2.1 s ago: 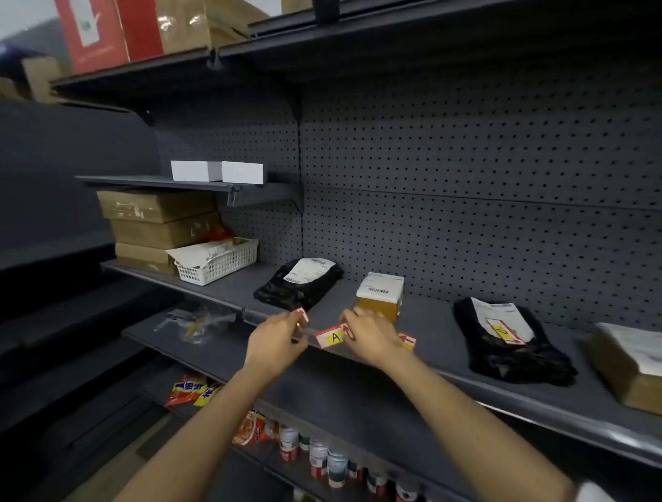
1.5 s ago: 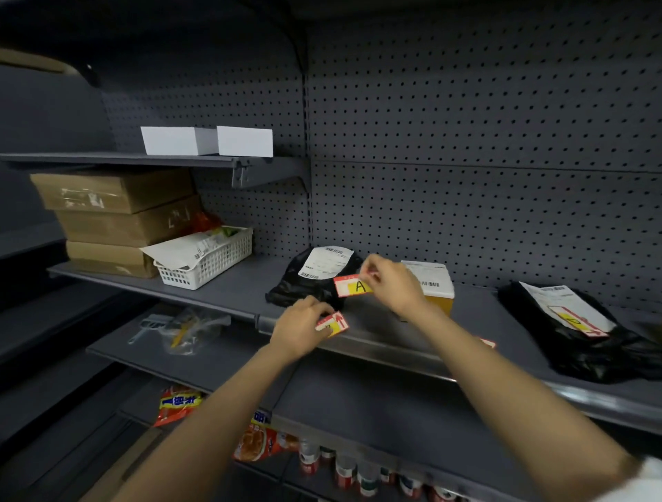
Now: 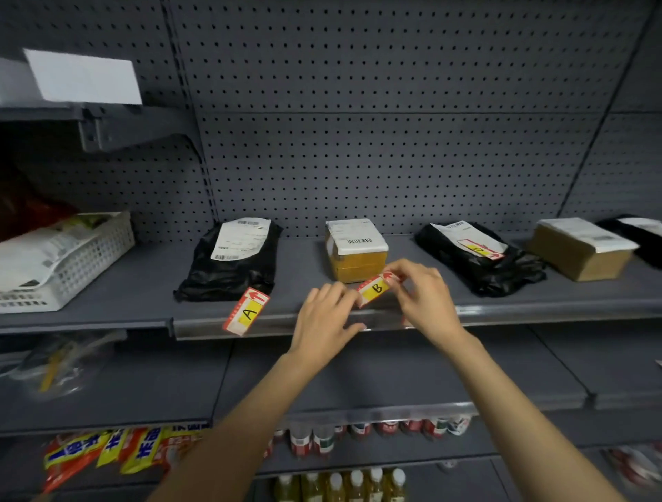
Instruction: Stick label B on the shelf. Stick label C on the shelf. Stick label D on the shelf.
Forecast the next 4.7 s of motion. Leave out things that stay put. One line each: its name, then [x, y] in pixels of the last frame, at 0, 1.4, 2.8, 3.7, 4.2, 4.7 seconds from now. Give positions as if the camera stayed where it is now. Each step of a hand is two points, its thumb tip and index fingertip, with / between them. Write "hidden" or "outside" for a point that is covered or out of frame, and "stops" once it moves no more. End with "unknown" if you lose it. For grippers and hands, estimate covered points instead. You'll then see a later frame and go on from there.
red and yellow label B: [376, 287] [380, 290] [394, 303] [394, 303] hidden hidden
red and yellow label C: hidden [459, 280] [525, 299] stops
red and yellow label D: [479, 248] [479, 248] [479, 248] [594, 225] [654, 279] [635, 293]
left hand: [362, 329]/[357, 305] [416, 325]/[413, 314] [520, 273]/[515, 265] [628, 290]/[621, 278] [600, 326]/[613, 304] [644, 313]/[646, 306]
right hand: [387, 281]/[384, 278] [468, 272]/[470, 269] [541, 250]/[536, 243] [604, 237]/[606, 229] outside [652, 289]/[639, 274]

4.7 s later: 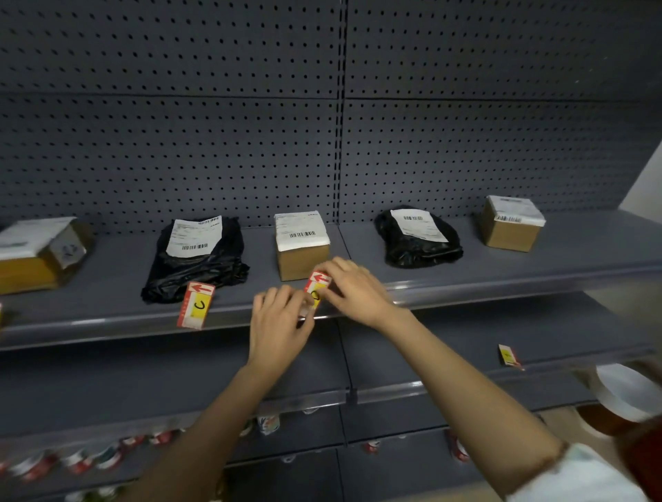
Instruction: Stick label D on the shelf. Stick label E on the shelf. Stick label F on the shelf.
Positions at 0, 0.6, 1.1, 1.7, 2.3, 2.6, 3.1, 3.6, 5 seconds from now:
red and yellow label E: [446, 361] [446, 361] [447, 361] [478, 356] [483, 279] [466, 261] [451, 283] stops
red and yellow label F: [508, 356] [508, 356] [508, 356] [508, 356] [508, 356] [508, 356] [508, 356] [508, 356] [566, 346]
left hand: [309, 314]/[306, 307] [438, 380]/[440, 372] [436, 367]/[435, 359] [468, 357]/[473, 346] [430, 311]/[432, 287] [426, 305]/[427, 292] [441, 296]/[439, 288] [512, 351]/[511, 345] [566, 369]/[575, 361]
right hand: [319, 289]/[317, 272] [492, 374]/[484, 367] [445, 363]/[460, 355] [481, 369]/[483, 367] [488, 284]/[490, 273] [478, 261]/[481, 255] [459, 281]/[461, 267] [575, 323]/[572, 321] [570, 356]/[569, 355]

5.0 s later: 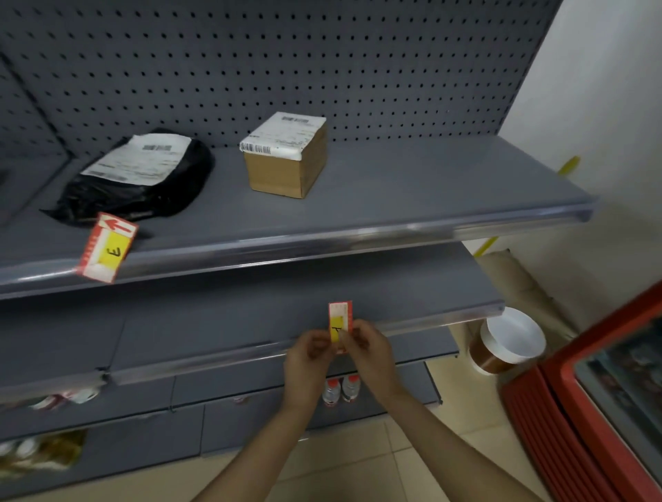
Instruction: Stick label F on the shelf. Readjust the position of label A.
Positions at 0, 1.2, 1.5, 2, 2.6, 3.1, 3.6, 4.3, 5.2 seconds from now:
red and yellow label E: [107, 248] [107, 248] [107, 248] [99, 259] hidden hidden hidden hidden hidden
red and yellow label F: [339, 322] [309, 221] [299, 238] [301, 232] stops
left hand: [334, 350]/[335, 344] [276, 264]/[268, 247] [270, 267]/[268, 253] [29, 290]/[21, 263] unknown
right hand: [340, 334]/[339, 333] [319, 214]/[311, 207] [308, 231]/[296, 225] [80, 265]/[56, 252] unknown

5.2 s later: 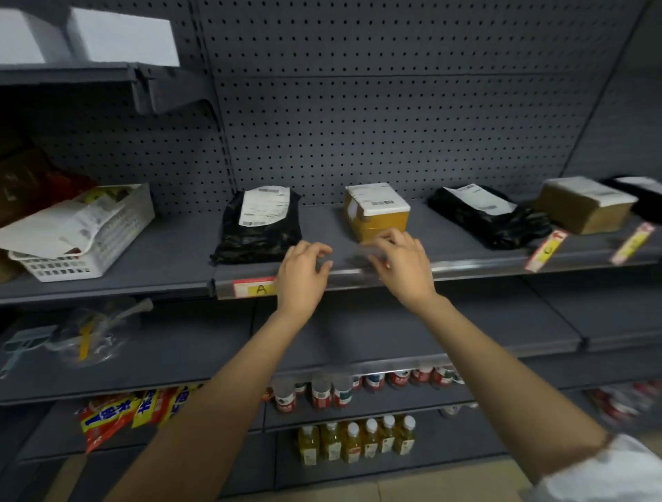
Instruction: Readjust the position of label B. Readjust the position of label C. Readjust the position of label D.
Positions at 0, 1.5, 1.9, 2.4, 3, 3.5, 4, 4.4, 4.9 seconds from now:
red and yellow label B: [376, 259] hidden [388, 277] stops
red and yellow label C: [546, 250] [546, 250] [543, 252] [540, 255] [518, 262] stops
red and yellow label D: [633, 243] [633, 243] [633, 243] [633, 243] [633, 243] [633, 243] [629, 244] [616, 253] [613, 258]
left hand: [328, 262]/[328, 251] [425, 269]/[427, 254] [514, 265]/[514, 252] [532, 254]/[535, 245] [509, 265]/[513, 253] [542, 263]/[542, 244] [629, 257]/[622, 237] [626, 254]/[621, 239] [630, 257]/[625, 243]
right hand: [372, 256]/[367, 244] [447, 268]/[443, 256] [536, 248]/[526, 228] [566, 240]/[561, 241] [555, 261]/[543, 247] [582, 274]/[574, 244] [655, 251]/[652, 216] [655, 239]/[656, 238] [661, 253]/[650, 243]

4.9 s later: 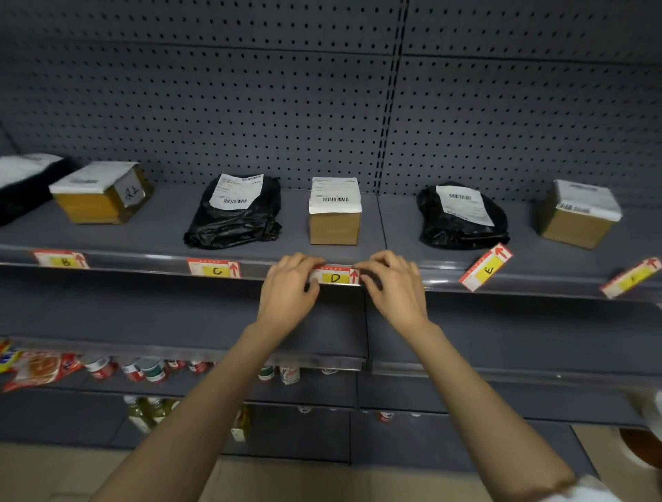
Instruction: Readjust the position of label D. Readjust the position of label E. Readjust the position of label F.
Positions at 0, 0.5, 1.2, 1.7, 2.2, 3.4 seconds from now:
red and yellow label E: [485, 267] [485, 267] [490, 283] [468, 282] [451, 280] [451, 280]
red and yellow label F: [631, 277] [631, 277] [631, 277] [631, 277] [631, 277] [607, 284]
left hand: [315, 276]/[321, 260] [383, 286]/[392, 266] [482, 282]/[483, 255] [466, 294]/[469, 269] [526, 300]/[535, 276] [600, 296]/[601, 277]
right hand: [366, 277]/[360, 264] [447, 277]/[441, 258] [529, 274]/[518, 273] [507, 274]/[499, 269] [597, 280]/[588, 257] [639, 273]/[636, 274]

